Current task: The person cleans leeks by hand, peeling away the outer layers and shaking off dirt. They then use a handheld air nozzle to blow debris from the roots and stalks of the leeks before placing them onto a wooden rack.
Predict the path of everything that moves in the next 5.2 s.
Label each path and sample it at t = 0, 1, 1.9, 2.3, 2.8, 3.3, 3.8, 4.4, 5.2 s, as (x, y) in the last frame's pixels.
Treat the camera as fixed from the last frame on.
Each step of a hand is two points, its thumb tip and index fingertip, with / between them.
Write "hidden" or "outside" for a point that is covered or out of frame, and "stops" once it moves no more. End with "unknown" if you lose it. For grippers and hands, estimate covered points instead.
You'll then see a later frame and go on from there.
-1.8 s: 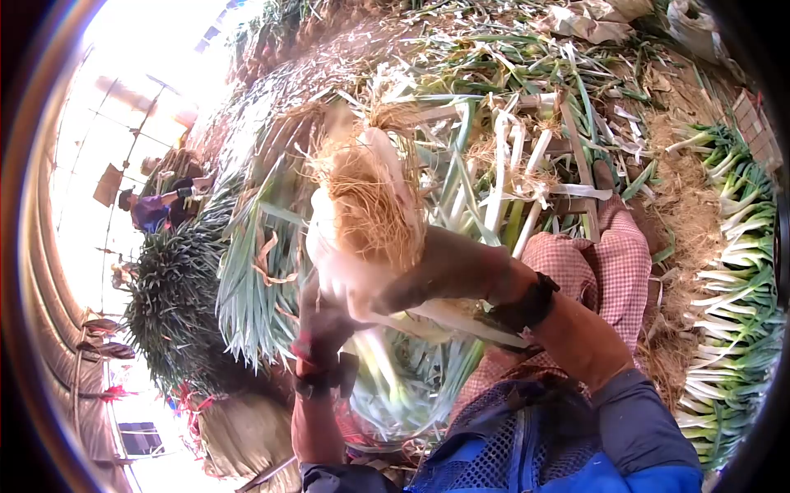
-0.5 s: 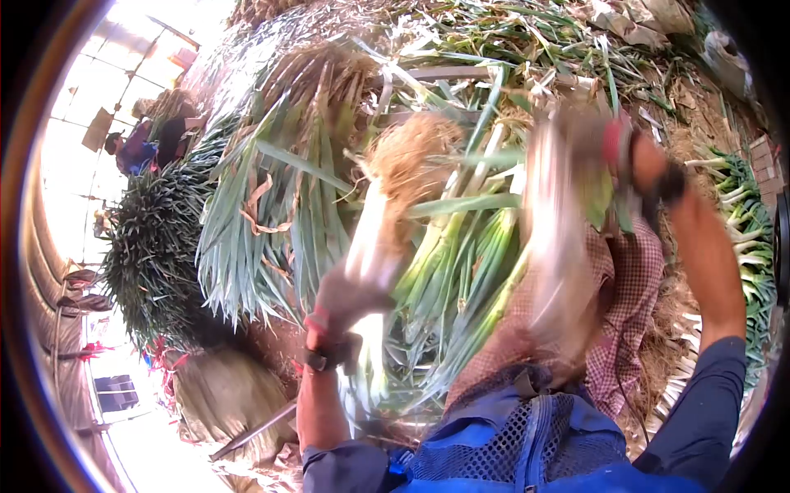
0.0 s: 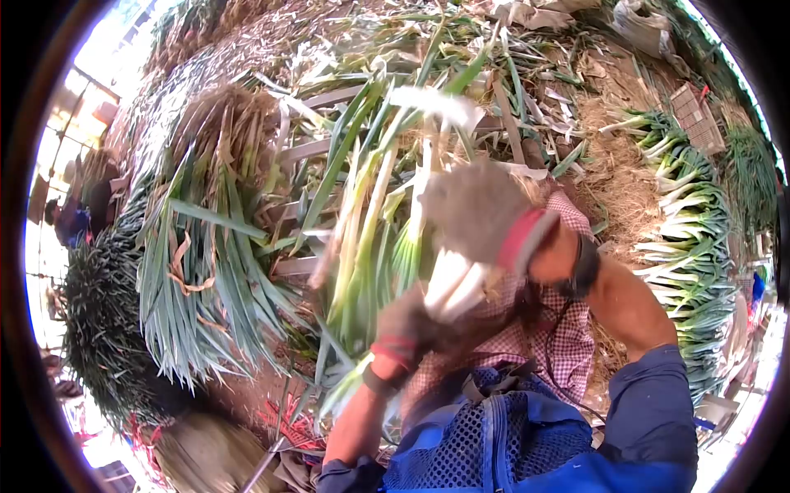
bunch of leeks with roots: (451, 290) (554, 213) (692, 309) hidden hidden hidden hidden hidden hidden
bunch of leeks with roots: (383, 234) (383, 234) (383, 234) (383, 234) (383, 234) (438, 187) (458, 162) (466, 153) (481, 114)
left hand: (452, 325)/(431, 290) (550, 238)/(557, 177) (448, 242)/(441, 229) (437, 241)/(435, 238) (429, 224)/(417, 213) (417, 226)/(412, 221) (413, 193)/(407, 188) (424, 186)/(422, 177) (407, 201)/(408, 199)
right hand: (441, 236)/(440, 210) (600, 186)/(609, 181) (658, 296)/(652, 298) (629, 234)/(624, 230) (472, 183)/(497, 153) (493, 81)/(497, 78) (463, 178)/(479, 182) (453, 153)/(462, 152) (475, 146)/(461, 146)

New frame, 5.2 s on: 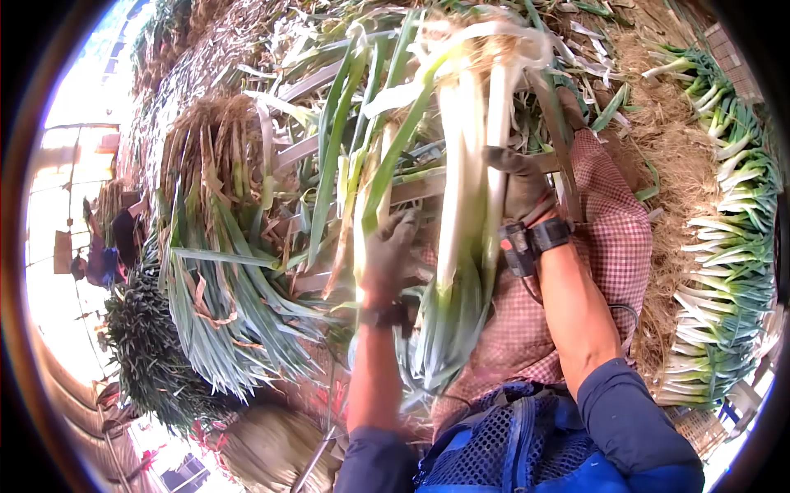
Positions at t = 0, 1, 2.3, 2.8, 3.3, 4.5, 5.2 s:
bunch of leeks with roots: (467, 210) (454, 217) (437, 224) (432, 223) (423, 228) (383, 419) (372, 364)
left hand: (410, 218)/(413, 209) (358, 223)/(354, 220) (339, 205)/(312, 189) (389, 221)/(375, 209) (407, 225)/(401, 200) (379, 356)/(330, 311) (385, 332)/(343, 301)
right hand: (488, 145)/(470, 142) (468, 142)/(458, 144) (451, 152)/(444, 154) (445, 152)/(437, 156) (446, 168)/(430, 168) (324, 380)/(335, 348) (472, 150)/(469, 129)

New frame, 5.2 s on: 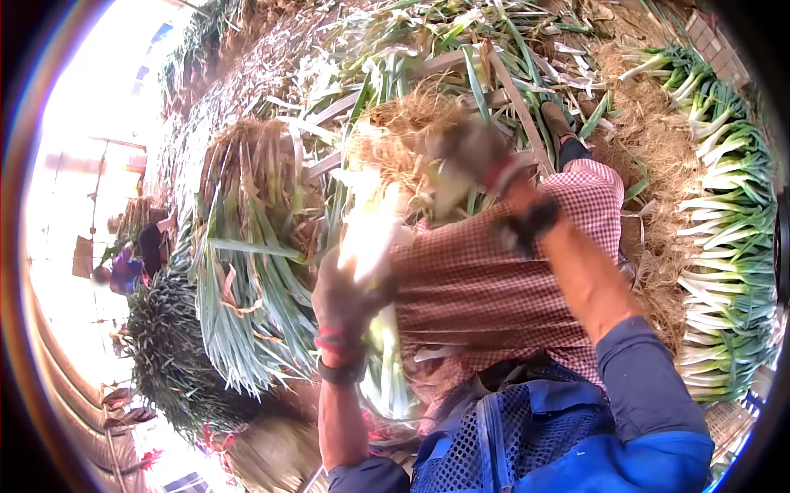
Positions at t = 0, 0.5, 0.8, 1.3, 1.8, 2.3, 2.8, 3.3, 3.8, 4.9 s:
bunch of leeks with roots: (368, 265) (361, 269) (368, 269) (376, 263) (358, 281) (378, 278) (392, 277) (394, 275) (393, 273) (360, 279)
peeled outer leek leaves: hidden (405, 262) (374, 137) (410, 124) (503, 59) (397, 110) (397, 110) (397, 110) (397, 110) hidden
left hand: (386, 276)/(354, 249) (388, 264)/(346, 246) (397, 270)/(352, 242) (405, 262)/(369, 235) (389, 284)/(353, 258) (412, 285)/(379, 244) (411, 266)/(400, 241) stops
right hand: (445, 135)/(443, 122) (407, 207)/(404, 201) (407, 90)/(413, 81) (428, 124)/(434, 111) (573, 83)/(582, 73) (401, 35)/(397, 3) (419, 205)/(428, 191) (418, 202)/(429, 191) (466, 108)/(470, 101) unknown

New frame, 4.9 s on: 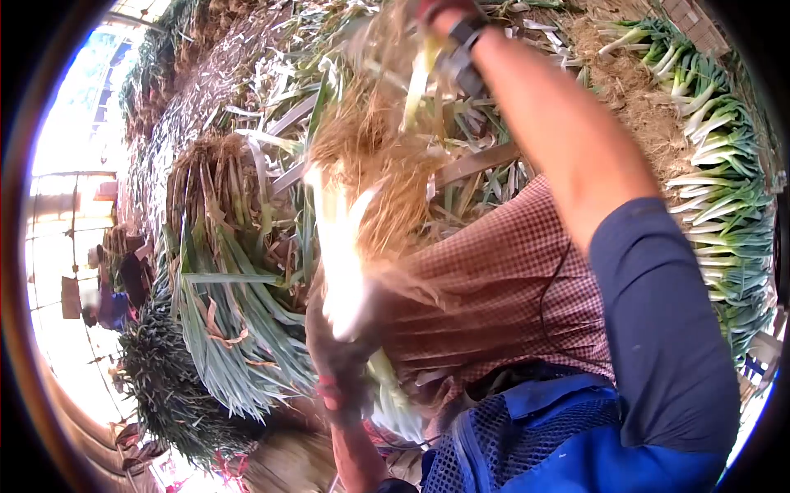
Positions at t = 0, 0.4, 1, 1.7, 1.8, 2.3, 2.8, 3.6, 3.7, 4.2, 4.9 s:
bunch of leeks with roots: (341, 317) (331, 318) (338, 317) (369, 296) (365, 296) (373, 306) (306, 286) (374, 261) (376, 260) (382, 240) (378, 241)

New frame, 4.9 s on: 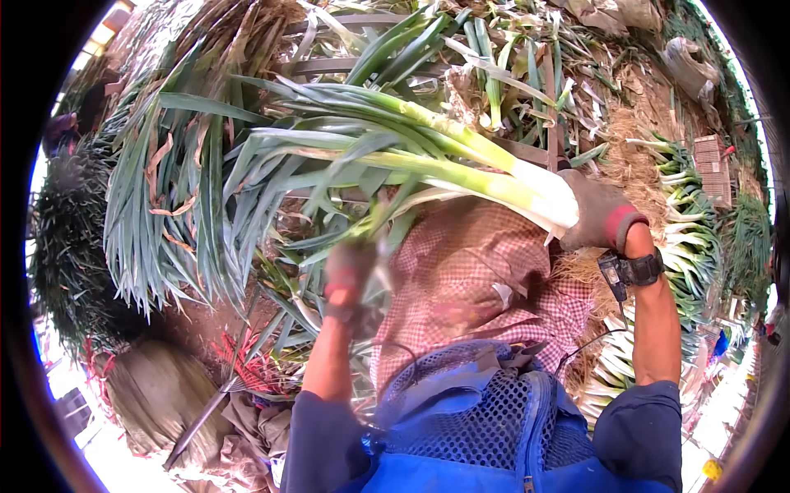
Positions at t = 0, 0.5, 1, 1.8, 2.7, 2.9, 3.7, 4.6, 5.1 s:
bunch of leeks with roots: (426, 154) (414, 152) (410, 150) (412, 149) (406, 152) (414, 151) stops
left hand: (372, 241)/(367, 247) (314, 384)/(305, 378) (344, 194)/(320, 187) (361, 179)/(342, 151) (353, 314)/(347, 303) (454, 251)/(458, 248) (396, 205)/(392, 199) (372, 218)/(383, 208) (384, 196)/(412, 196)

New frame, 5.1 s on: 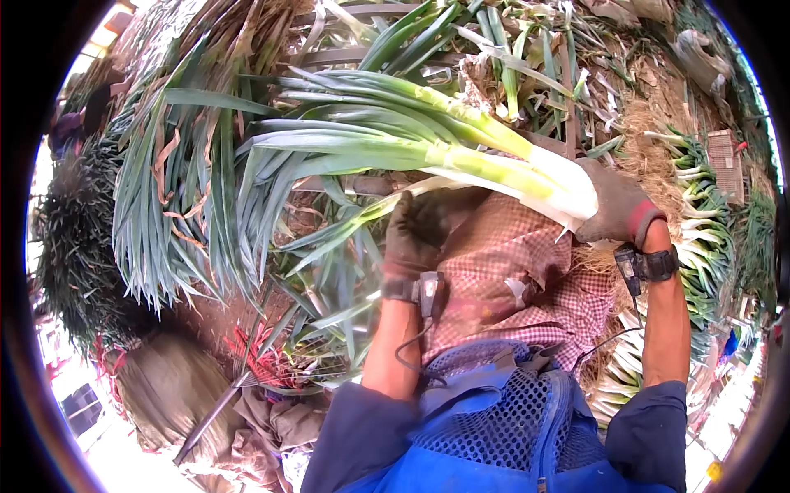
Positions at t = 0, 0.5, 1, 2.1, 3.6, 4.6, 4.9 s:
bunch of leeks with roots: (432, 145) (443, 140) (458, 147) (668, 316) (668, 316) hidden hidden
left hand: (399, 188)/(428, 188) (427, 157)/(465, 142) (476, 95)/(526, 84) (689, 246)/(689, 235) (432, 147)/(420, 143) (426, 84)/(402, 83) (467, 67)/(463, 73)
right hand: (577, 223)/(578, 165) (588, 221)/(595, 158) (597, 222)/(599, 204) (663, 318)/(654, 323) (534, 292)/(534, 292) (583, 286)/(578, 287) (642, 249)/(636, 254)

